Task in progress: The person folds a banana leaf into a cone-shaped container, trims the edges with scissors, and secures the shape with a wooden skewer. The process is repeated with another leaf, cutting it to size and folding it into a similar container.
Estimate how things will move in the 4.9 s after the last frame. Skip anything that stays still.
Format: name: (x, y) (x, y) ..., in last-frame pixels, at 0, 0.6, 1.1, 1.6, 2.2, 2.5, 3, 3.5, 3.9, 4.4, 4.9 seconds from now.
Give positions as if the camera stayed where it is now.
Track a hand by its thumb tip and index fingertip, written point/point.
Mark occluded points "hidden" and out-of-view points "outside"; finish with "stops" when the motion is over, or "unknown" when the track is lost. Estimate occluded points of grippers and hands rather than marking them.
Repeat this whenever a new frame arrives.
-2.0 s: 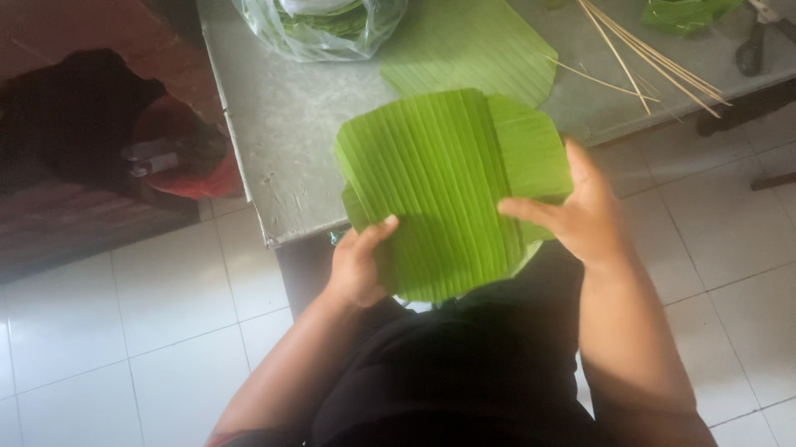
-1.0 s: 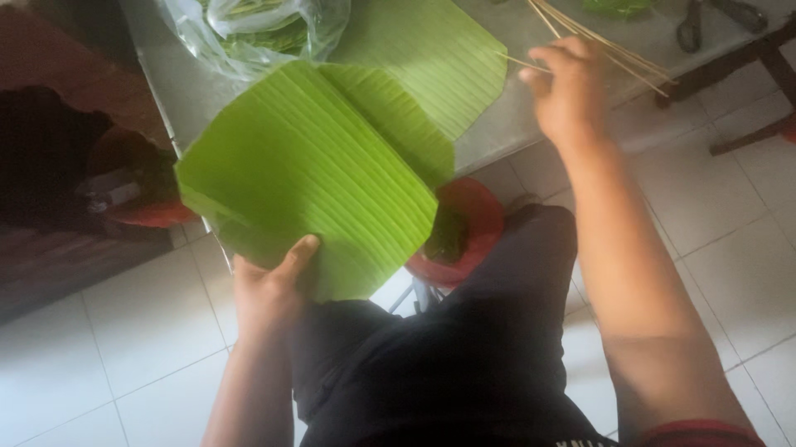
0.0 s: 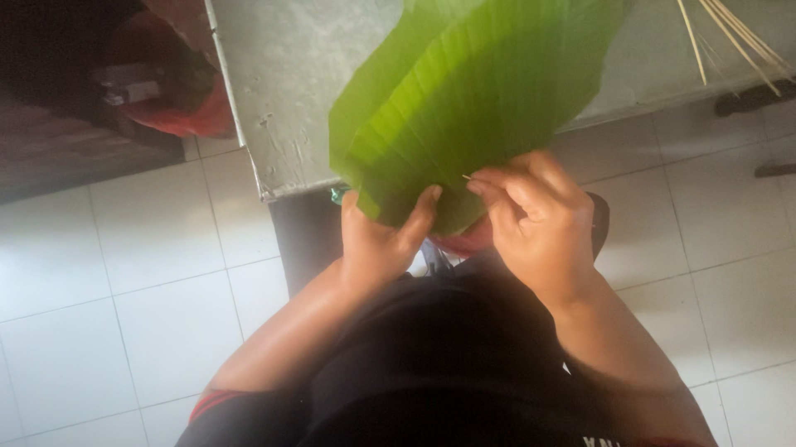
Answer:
stack of green banana leaf sheets: (466, 106) (486, 125) (479, 172) (491, 173) (542, 183) (538, 142) (373, 95) (512, 154) (481, 138) (471, 119) (500, 129)
thin wooden skewer: (471, 179) (478, 204) hidden hidden hidden hidden (541, 191) (675, 161) (608, 176) (530, 193) (534, 200)
left hand: (435, 190)/(428, 177) (443, 208)/(440, 181) (448, 224)/(450, 206) (461, 228)/(466, 198) (462, 211)/(459, 160) (457, 202)/(449, 157) (399, 181)/(375, 155) (385, 203)/(420, 166) (436, 204)/(438, 182) (456, 216)/(453, 190) (465, 211)/(460, 186)
right hand: (479, 181)/(482, 174) (483, 208)/(487, 196) (494, 213)/(497, 199) (495, 223)/(496, 194) (497, 215)/(496, 201) (497, 209)/(490, 201) (490, 216)/(499, 162) (600, 186)/(596, 155) (588, 208)/(597, 175) (513, 213)/(509, 200) (521, 212)/(524, 196)

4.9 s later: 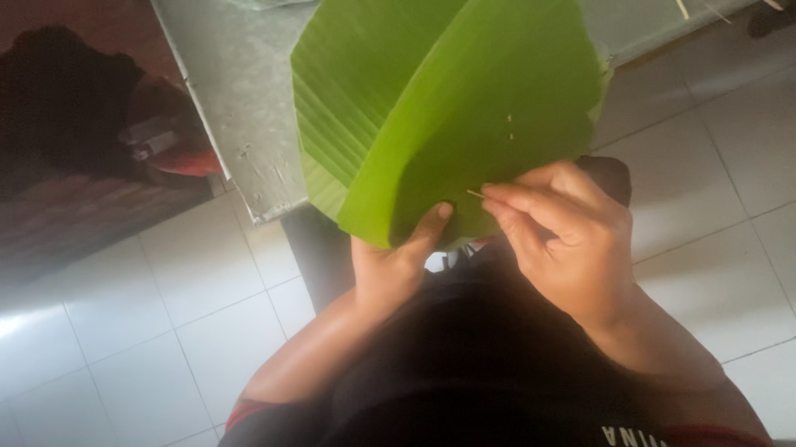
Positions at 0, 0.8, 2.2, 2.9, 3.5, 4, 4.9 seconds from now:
stack of green banana leaf sheets: (460, 118) (454, 150) (464, 176) (457, 164) (468, 103) (479, 129) (460, 123)
left hand: (442, 208)/(432, 183) (434, 232)/(428, 204) (435, 235)/(423, 201) (444, 229)/(436, 205) (331, 237)/(394, 162) (428, 215)/(419, 188) (441, 215)/(441, 194)
right hand: (494, 200)/(491, 184) (473, 220)/(472, 208) (466, 231)/(463, 200) (492, 229)/(472, 226) (549, 158)/(548, 130) (598, 130)/(613, 122) (492, 195)/(490, 188)

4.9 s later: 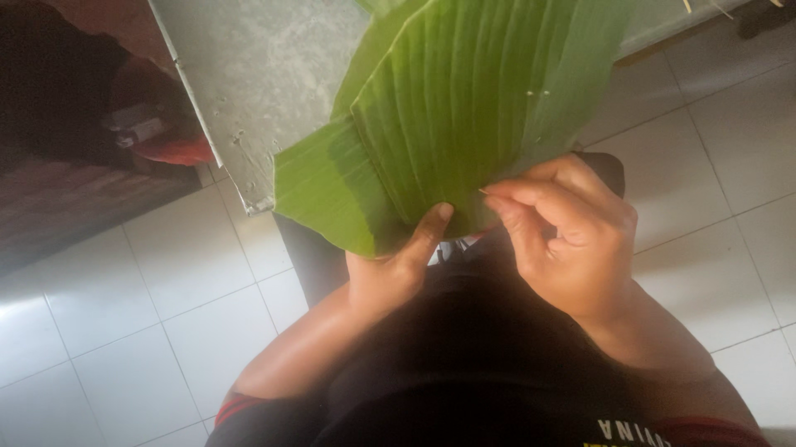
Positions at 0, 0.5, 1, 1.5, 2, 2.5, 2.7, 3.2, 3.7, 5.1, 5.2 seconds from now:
stack of green banana leaf sheets: (466, 118) (477, 139) (483, 108) (512, 155) (446, 106) (431, 89) (486, 101) (457, 129) (463, 110) (467, 129) (455, 118)
thin wooden skewer: (484, 191) hidden hidden hidden hidden hidden hidden (680, 96) (482, 181) hidden hidden
left hand: (445, 210)/(445, 189) (447, 216)/(441, 180) (451, 219)/(445, 193) (461, 235)/(446, 193) (423, 193)/(407, 166) (360, 206)/(384, 157) (261, 194)/(363, 141) (410, 197)/(414, 173) (436, 208)/(436, 181) (454, 214)/(453, 200) (452, 211)/(451, 195)
right hand: (496, 192)/(495, 184) (485, 196)/(488, 184) (481, 210)/(491, 207) (476, 216)/(484, 194) (463, 216)/(469, 204) (525, 170)/(516, 141) (587, 147)/(579, 124) (640, 116)/(634, 82) (493, 187)/(496, 177) (475, 210)/(481, 204) (478, 211)/(480, 206)

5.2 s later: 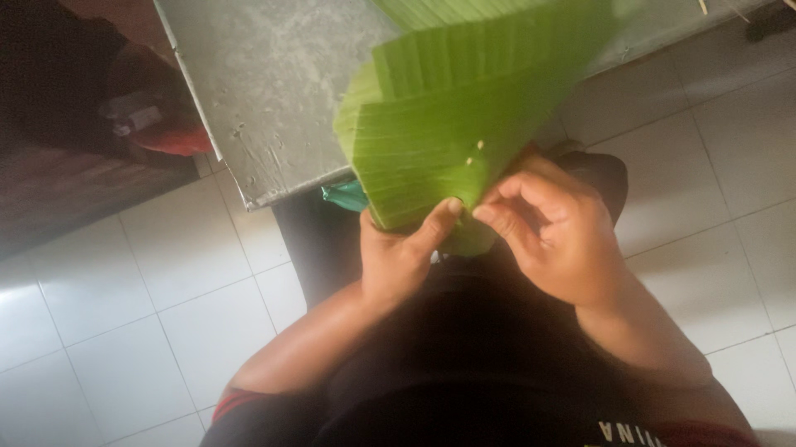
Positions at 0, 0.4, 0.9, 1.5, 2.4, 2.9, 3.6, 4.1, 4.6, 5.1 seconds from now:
stack of green banana leaf sheets: (460, 112) (471, 113) (269, 88) (430, 80) (446, 99) (443, 94) (466, 119) (461, 128) (480, 147) (495, 180)
black-handled scissors: hidden hidden hidden outside outside (751, 45) (586, 257) (576, 251) stops
left hand: (455, 207)/(454, 191) (446, 206)/(432, 179) (320, 180)/(279, 153) (259, 171)/(353, 109) (395, 155)/(405, 137) (392, 167)/(399, 142) (411, 182)/(419, 154) (411, 195)/(419, 176) (419, 212)/(426, 196) (433, 229)/(443, 222)
right hand: (482, 208)/(484, 203) (462, 199)/(465, 178) (489, 89)/(461, 78) (556, 78)/(560, 1) outside outside/(759, 69) (598, 326)/(571, 266) (569, 287)/(570, 273) (560, 300)/(569, 272) (580, 313)/(568, 274)

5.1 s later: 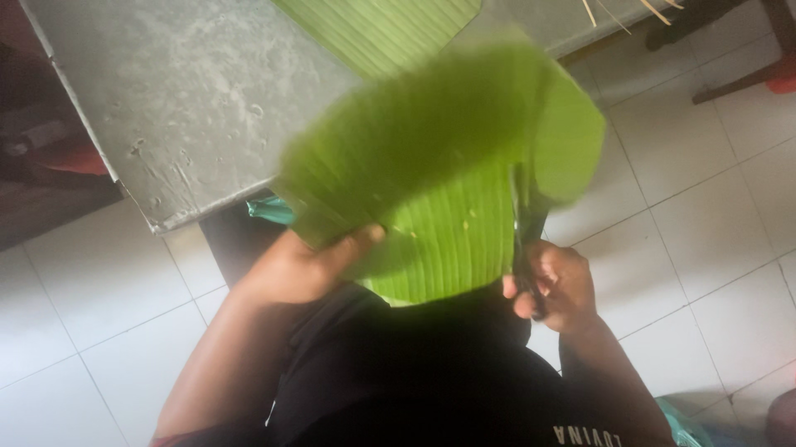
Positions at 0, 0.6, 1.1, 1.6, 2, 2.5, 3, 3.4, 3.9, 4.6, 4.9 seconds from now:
stack of green banana leaf sheets: (435, 180) (453, 199) (453, 238) (432, 234) (428, 242) (412, 162) (428, 161) (349, 98) (373, 108) (365, 109) (365, 112)
black-handled scissors: (521, 242) (530, 232) (531, 230) (510, 219) (506, 199) (552, 224) (626, 128) (507, 243) (496, 237) (500, 243) (498, 247)
left hand: (377, 232)/(387, 225) (386, 256)/(407, 245) (388, 273)/(411, 257) (383, 269)/(402, 257) (388, 272)/(409, 266) (402, 227)/(408, 210) (397, 216)/(392, 184) (360, 172)/(362, 151) (382, 184)/(401, 179) (375, 184)/(396, 175) (375, 188)/(401, 184)
right hand: (525, 307)/(514, 269) (528, 300)/(506, 265) (525, 303)/(507, 245) (517, 282)/(507, 262) (512, 268)/(497, 255) (546, 254)/(520, 226) (551, 191)/(574, 163) (510, 297)/(496, 264) (497, 304)/(481, 263) (500, 311)/(487, 269) (501, 316)/(488, 272)

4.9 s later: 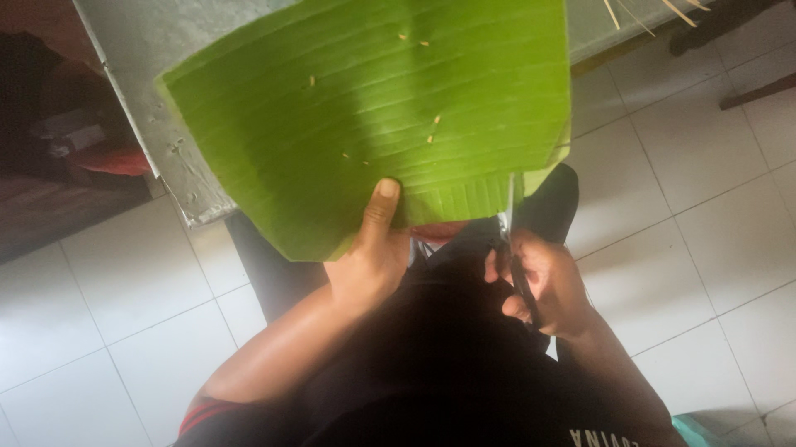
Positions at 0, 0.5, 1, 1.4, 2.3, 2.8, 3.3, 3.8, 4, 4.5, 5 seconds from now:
stack of green banana leaf sheets: (379, 112) (383, 117) (429, 145) (447, 160) (452, 191) (453, 199) (432, 194) (420, 180) (442, 178) (476, 202) (412, 118)
black-handled scissors: (510, 246) (509, 235) (530, 231) (547, 225) (553, 209) (544, 200) (488, 200) (531, 218) (592, 199) (620, 131) (520, 249)
left hand: (388, 185)/(413, 182) (404, 193)/(420, 176) (418, 201)/(426, 209) (433, 213)/(441, 218) (444, 235)/(449, 250) (439, 238)/(442, 216) (420, 231)/(420, 220) (429, 228)/(434, 222) (429, 286)/(454, 202) (431, 229)/(439, 201) (384, 180)/(385, 156)
right hand: (512, 314)/(500, 272) (497, 290)/(501, 272) (514, 290)/(505, 254) (519, 292)/(508, 263) (536, 280)/(517, 219) (534, 268)/(512, 216) (488, 238)/(486, 253) (515, 250)/(489, 232) (518, 228)/(531, 197) (564, 186)/(581, 157) (536, 312)/(495, 267)

